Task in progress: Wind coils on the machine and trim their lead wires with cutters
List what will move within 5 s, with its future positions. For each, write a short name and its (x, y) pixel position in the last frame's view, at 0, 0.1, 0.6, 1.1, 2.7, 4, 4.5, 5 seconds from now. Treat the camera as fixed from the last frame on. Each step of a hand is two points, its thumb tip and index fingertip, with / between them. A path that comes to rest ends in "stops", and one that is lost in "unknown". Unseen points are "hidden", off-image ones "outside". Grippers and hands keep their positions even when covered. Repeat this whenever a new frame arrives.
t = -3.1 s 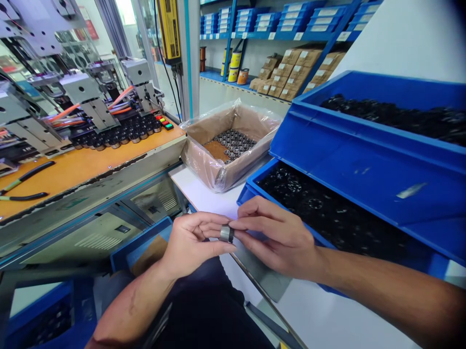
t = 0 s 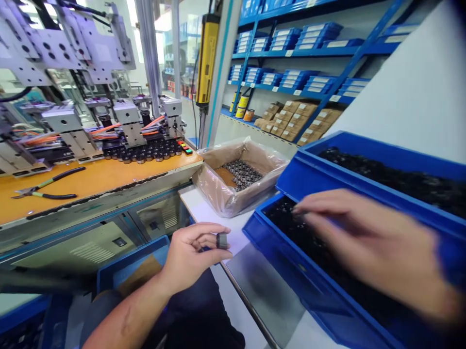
black-handled wire cutters: (45, 188) (45, 188) (45, 188) (45, 188) (45, 188) (45, 188) (45, 188) (24, 194)
steel stator core: (223, 240) (227, 243) (244, 251) (243, 254) (253, 255) hidden hidden hidden
black plastic end cap: (218, 240) (222, 243) (239, 250) (238, 253) hidden hidden hidden hidden
black plastic end cap: hidden (259, 241) (254, 252) (250, 258) (254, 250) hidden hidden hidden
left hand: (233, 257)/(227, 232) (240, 261)/(233, 235) (258, 271)/(250, 240) (255, 277)/(249, 245) (252, 264)/(255, 250) (162, 186)/(160, 172) (116, 264)/(111, 244) (4, 228)/(50, 227)

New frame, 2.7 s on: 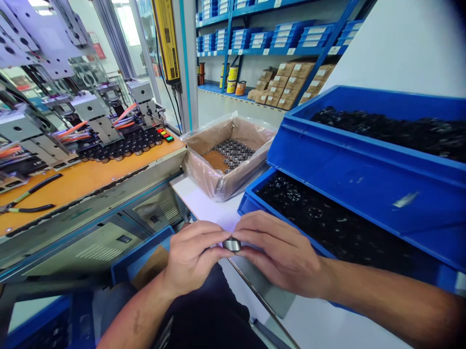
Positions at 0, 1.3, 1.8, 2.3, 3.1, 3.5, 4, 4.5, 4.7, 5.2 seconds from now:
black-handled wire cutters: (25, 199) (25, 199) (25, 199) outside outside outside outside outside outside outside
left hand: (232, 252)/(235, 238) (143, 183)/(140, 169) (109, 268)/(101, 249) outside/(34, 244) outside outside outside (0, 219)/outside stops

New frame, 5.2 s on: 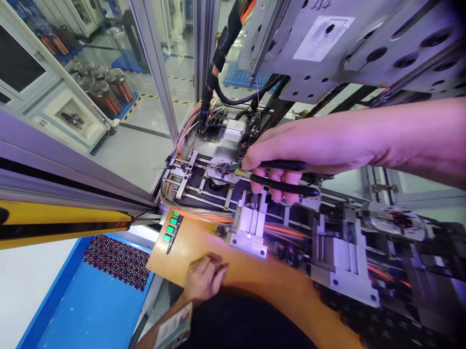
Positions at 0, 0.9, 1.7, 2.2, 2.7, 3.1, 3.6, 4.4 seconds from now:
black-handled wire cutters: (264, 174) (444, 215) outside outside outside outside outside hidden
left hand: (223, 267)/(223, 265) (225, 268)/(224, 266) (225, 267)/(224, 266) (230, 267)/(227, 264) (230, 267)/(226, 265) (229, 267)/(226, 264) (230, 266)/(223, 261) (233, 271)/(226, 265)
right hand: (240, 172)/(248, 189) (383, 199)/(422, 235) outside outside outside outside outside unknown

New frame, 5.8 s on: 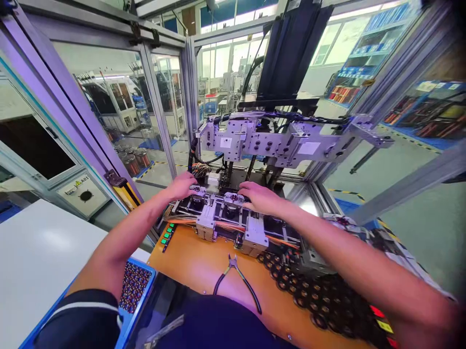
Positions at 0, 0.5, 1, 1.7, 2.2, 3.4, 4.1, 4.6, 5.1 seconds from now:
black-handled wire cutters: (235, 276) (235, 276) (235, 276) (235, 276) (235, 276) (235, 276) (229, 268) (236, 268) (236, 268)
copper-wound stator: (194, 188) (197, 192) (195, 187) hidden hidden (192, 251) stops
copper-wound stator: (234, 197) (233, 195) (232, 190) hidden hidden (199, 255) stops
copper-wound stator: (289, 200) (289, 200) (289, 200) (289, 200) (289, 200) hidden (198, 251) (193, 247) (193, 247)
copper-wound stator: (342, 222) (342, 222) (342, 222) (342, 222) (342, 222) (352, 221) (202, 249) stops
black-capped unwound stator: hidden hidden hidden hidden hidden hidden hidden (304, 296) (247, 274)
left hand: (199, 190)/(195, 184) (199, 193)/(199, 188) (200, 190)/(200, 186) (196, 248)/(199, 251) unknown
right hand: (242, 203)/(240, 196) (233, 203)/(232, 198) (229, 195)/(229, 193) (199, 252)/(207, 255) (335, 235)/(323, 228) (349, 230)/(347, 231) (226, 280)/(224, 276) (305, 303)/(301, 298) (251, 285)/(248, 281)

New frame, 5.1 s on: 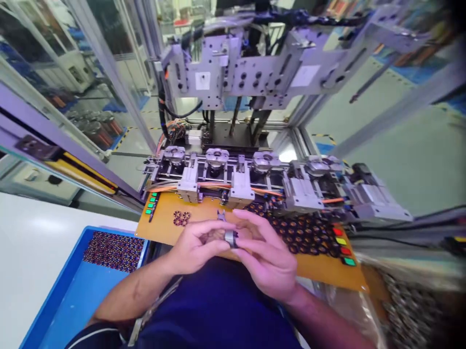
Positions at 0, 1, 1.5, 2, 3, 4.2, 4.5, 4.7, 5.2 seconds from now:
black-capped unwound stator: (231, 238) (172, 150) (173, 152) (173, 150) stops
black-capped unwound stator: hidden hidden hidden hidden (299, 245) (223, 148) (215, 149) stops
left hand: (228, 243)/(234, 226) (169, 218)/(170, 215) (170, 217)/(171, 214) (170, 218)/(171, 215) (186, 161)/(177, 141) (180, 218)/(174, 204) (168, 220)/(158, 210) (169, 220)/(161, 210) (172, 220)/(163, 210)
right hand: (236, 246)/(232, 246) (173, 153)/(171, 155) (174, 152)/(175, 157) unknown

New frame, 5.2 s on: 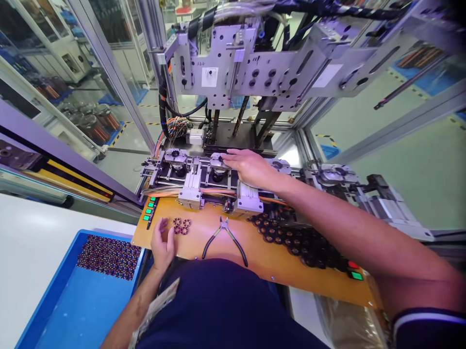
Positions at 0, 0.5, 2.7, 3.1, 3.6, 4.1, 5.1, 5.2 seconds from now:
black-capped unwound stator: hidden (276, 236) (279, 160) stops
black-capped unwound stator: hidden hidden hidden hidden (330, 263) (319, 281) (357, 157) (357, 159)
left hand: (172, 229)/(163, 218) (172, 236)/(171, 229) (182, 234)/(179, 227) (260, 200)/(270, 179) (289, 185)/(293, 159) (314, 300)/(317, 269) (174, 236)/(163, 225) (174, 237)/(162, 223)
right hand: (237, 168)/(221, 165) (280, 244)/(274, 238) (294, 170)/(275, 165) (379, 181)/(373, 160) (334, 273)/(325, 260) (323, 288)/(330, 290) (363, 160)/(350, 163) (363, 162)/(349, 164)

